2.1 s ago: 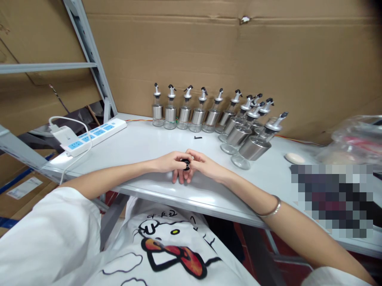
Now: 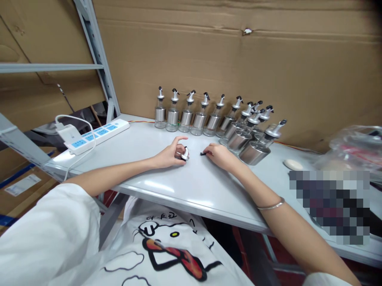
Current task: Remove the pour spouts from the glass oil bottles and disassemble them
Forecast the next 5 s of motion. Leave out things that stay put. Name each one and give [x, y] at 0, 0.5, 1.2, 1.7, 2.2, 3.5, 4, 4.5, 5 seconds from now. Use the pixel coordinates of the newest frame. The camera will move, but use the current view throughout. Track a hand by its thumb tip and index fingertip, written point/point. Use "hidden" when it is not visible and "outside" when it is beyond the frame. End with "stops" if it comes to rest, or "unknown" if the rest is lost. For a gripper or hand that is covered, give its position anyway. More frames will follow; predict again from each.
small black spout lever cap: [203, 153] [203, 142] [200, 152] [194, 153] [194, 153] [194, 153] [193, 156] [194, 151] [193, 152]
left hand: [185, 165]/[187, 141] [186, 166]/[190, 141] [186, 167]/[192, 142] [186, 169]/[193, 145] [186, 168]/[194, 145] [187, 167]/[193, 151] [186, 167]/[193, 153] [186, 165]/[191, 145] [186, 168]/[193, 152]
right hand: [208, 153]/[203, 154] [209, 150]/[205, 143] [202, 153]/[197, 152] [193, 153]/[190, 152] [194, 154]/[189, 151] [195, 160]/[189, 157] [193, 162]/[190, 157] [192, 158]/[190, 156] [190, 160]/[191, 159]

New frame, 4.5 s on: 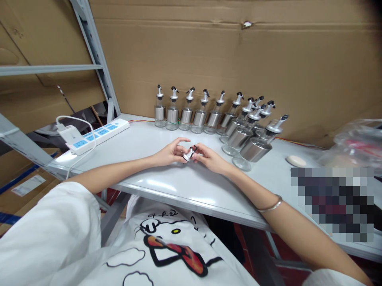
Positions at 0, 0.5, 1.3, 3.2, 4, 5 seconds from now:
silver and black pour spout: [189, 155] [188, 156] [188, 156] [297, 116] [242, 92] [211, 116]
glass oil bottle with steel sleeve: hidden hidden hidden hidden [220, 157] [193, 164]
left hand: [186, 163]/[191, 143] [187, 166]/[193, 150] [186, 165]/[193, 149] [184, 143]/[183, 140] [182, 148]/[189, 141] [193, 186]/[199, 168]
right hand: [192, 156]/[190, 153] [190, 158]/[192, 157] [191, 158]/[191, 157] [295, 110]/[287, 115] [253, 80]/[233, 96] [209, 114]/[206, 116]

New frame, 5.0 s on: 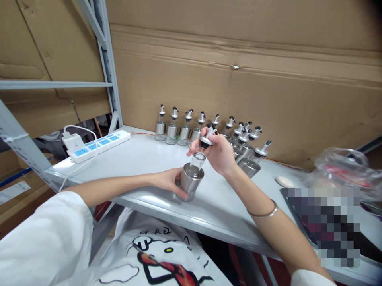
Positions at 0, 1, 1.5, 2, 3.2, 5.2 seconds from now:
silver and black pour spout: [208, 137] [200, 149] [202, 151] [201, 153] [202, 152] hidden
left hand: [189, 201]/[195, 183] [188, 200]/[195, 182] [189, 201]/[195, 184] [189, 200]/[197, 179] [190, 200]/[192, 186] [193, 187]/[196, 174]
right hand: [206, 136]/[203, 136] [202, 150]/[192, 155] [203, 153]/[191, 154] [201, 156]/[191, 156] [191, 157]/[190, 154] [251, 141]/[258, 137]

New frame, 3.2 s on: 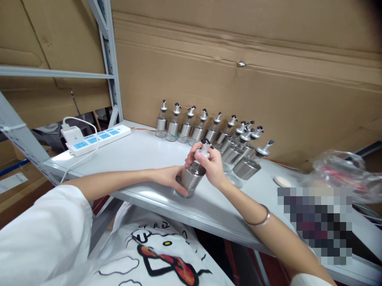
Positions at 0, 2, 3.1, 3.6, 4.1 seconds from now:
left hand: [190, 197]/[192, 183] [193, 183]/[196, 171] stops
right hand: [193, 153]/[192, 151] [253, 140]/[260, 137] [258, 162]/[260, 158] [258, 160]/[264, 154] [260, 155]/[257, 146]

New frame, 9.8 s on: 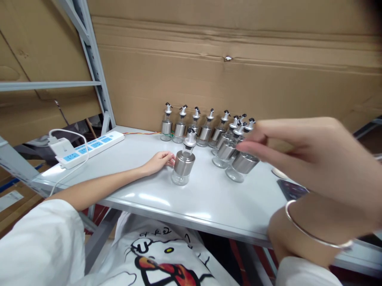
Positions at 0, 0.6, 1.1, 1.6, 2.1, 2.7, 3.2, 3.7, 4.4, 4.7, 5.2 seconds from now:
glass oil bottle with steel sleeve: [183, 164] [184, 166] [182, 174] [181, 176] [184, 177] stops
silver and black pour spout: [190, 139] [189, 139] [190, 144] [189, 146] [188, 148] [191, 146] [193, 149] [189, 147] stops
left hand: [177, 157]/[174, 161] [185, 187]/[186, 161] [182, 196]/[185, 178] [180, 195]/[184, 180] [181, 199]/[184, 185] [182, 199]/[185, 185] [181, 199]/[185, 185] [182, 199]/[183, 186] [180, 200]/[186, 186] [181, 199]/[187, 184] unknown
right hand: [236, 141]/[241, 151] [192, 147]/[194, 146] [184, 156]/[196, 149] [179, 157]/[187, 152] [180, 143]/[191, 151] [178, 144]/[188, 149] [188, 140]/[189, 151] [184, 142]/[190, 149] [182, 140]/[184, 149] [188, 138]/[189, 148] [182, 141]/[190, 149]

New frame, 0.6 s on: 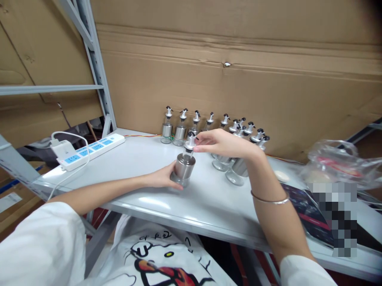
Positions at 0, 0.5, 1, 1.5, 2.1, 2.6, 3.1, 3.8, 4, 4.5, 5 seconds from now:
glass oil bottle with steel sleeve: [184, 168] [182, 177] [181, 179] [184, 180] stops
silver and black pour spout: [190, 142] [190, 148] [189, 149] [189, 151] [191, 149] [193, 152] [189, 150] [191, 149] [193, 152] [190, 151] [194, 149]
left hand: [185, 190]/[187, 164] [182, 199]/[185, 181] [180, 198]/[184, 183] [182, 202]/[184, 188] [182, 202]/[186, 189] [182, 202]/[185, 188] [182, 203]/[183, 189] [181, 203]/[186, 189] [181, 203]/[187, 187] unknown
right hand: [192, 150]/[194, 149] [185, 159]/[196, 152] [179, 160]/[187, 156] [181, 146]/[191, 155] [179, 147]/[189, 152] [189, 144]/[190, 154] [184, 145]/[191, 152] [182, 143]/[184, 152] [189, 142]/[190, 151] [182, 144]/[190, 152] [185, 139]/[198, 149]

